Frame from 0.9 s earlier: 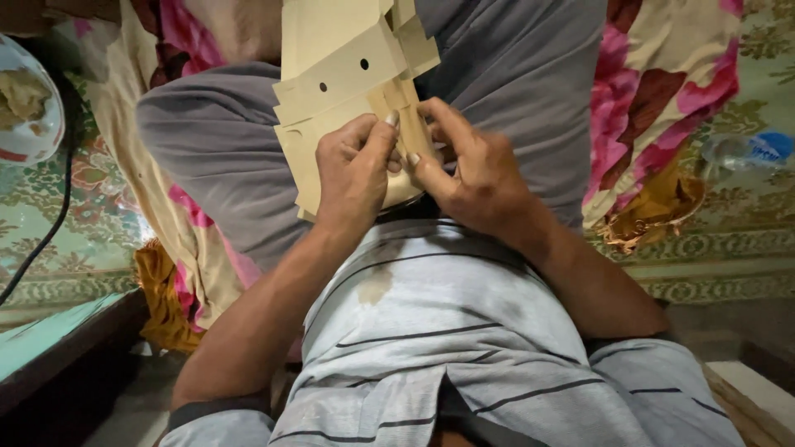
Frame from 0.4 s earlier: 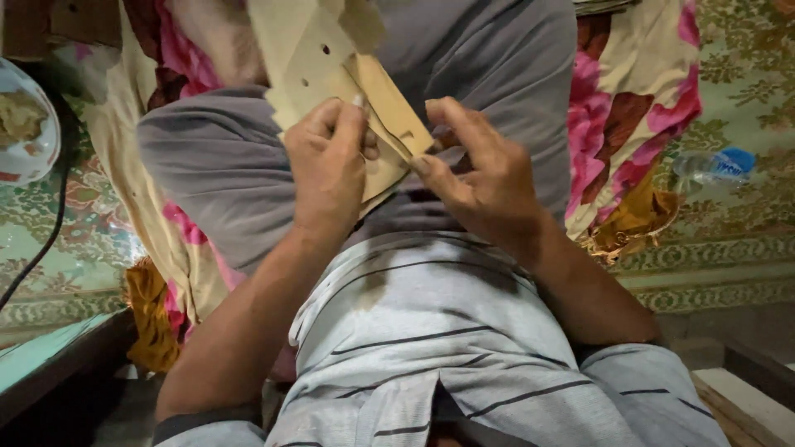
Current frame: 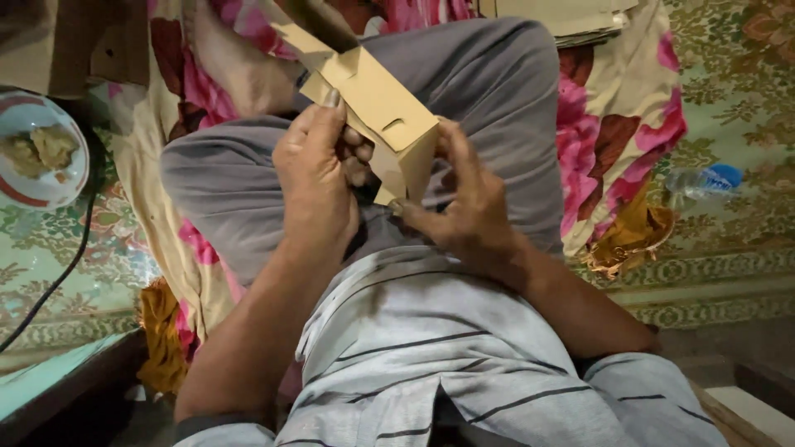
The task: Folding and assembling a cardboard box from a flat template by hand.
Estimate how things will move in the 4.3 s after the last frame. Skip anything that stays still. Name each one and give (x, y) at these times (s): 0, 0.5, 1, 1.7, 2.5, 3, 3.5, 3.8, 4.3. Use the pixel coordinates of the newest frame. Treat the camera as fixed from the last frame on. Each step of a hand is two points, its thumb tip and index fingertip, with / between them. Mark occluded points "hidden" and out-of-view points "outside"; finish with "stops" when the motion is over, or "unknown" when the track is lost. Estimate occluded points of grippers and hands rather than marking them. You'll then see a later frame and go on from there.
tan die-cut cardboard box template: (366, 106) (364, 103) (367, 107) (385, 86) (409, 90) (398, 108) (387, 109) stops
left hand: (338, 100)/(348, 125) (339, 98)/(333, 122) (338, 86)/(345, 118) (442, 154)/(432, 132) (447, 156)/(445, 163) (446, 163)/(442, 176) (463, 136)/(448, 146) (445, 143)/(445, 139) (444, 154)/(443, 151)
right hand: (392, 204)/(443, 120) (395, 209)/(425, 134) (409, 206)/(426, 126) (451, 162)/(458, 123) (483, 118)/(512, 80) (492, 120)/(492, 92) (474, 138)/(477, 109) (462, 143)/(478, 110) (459, 158)/(470, 117)

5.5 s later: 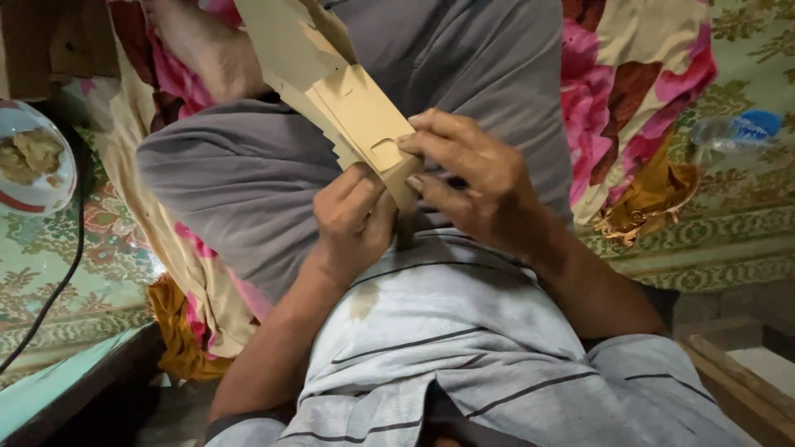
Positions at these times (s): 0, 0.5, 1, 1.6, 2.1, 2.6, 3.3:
tan die-cut cardboard box template: (338, 99) (340, 104) (345, 97) (354, 97) (352, 101) (357, 96) (413, 96)
left hand: (384, 181)/(392, 193) (397, 194)/(396, 206) (407, 192)/(409, 203) (426, 191)/(424, 198) (424, 189)/(422, 197) (409, 190)/(419, 201) (445, 198)/(446, 202)
right hand: (407, 175)/(405, 144) (427, 164)/(412, 153) (434, 169)/(427, 147) (436, 154)/(438, 145) (444, 141)/(437, 142) (446, 158)/(437, 136) (489, 171)/(471, 92)

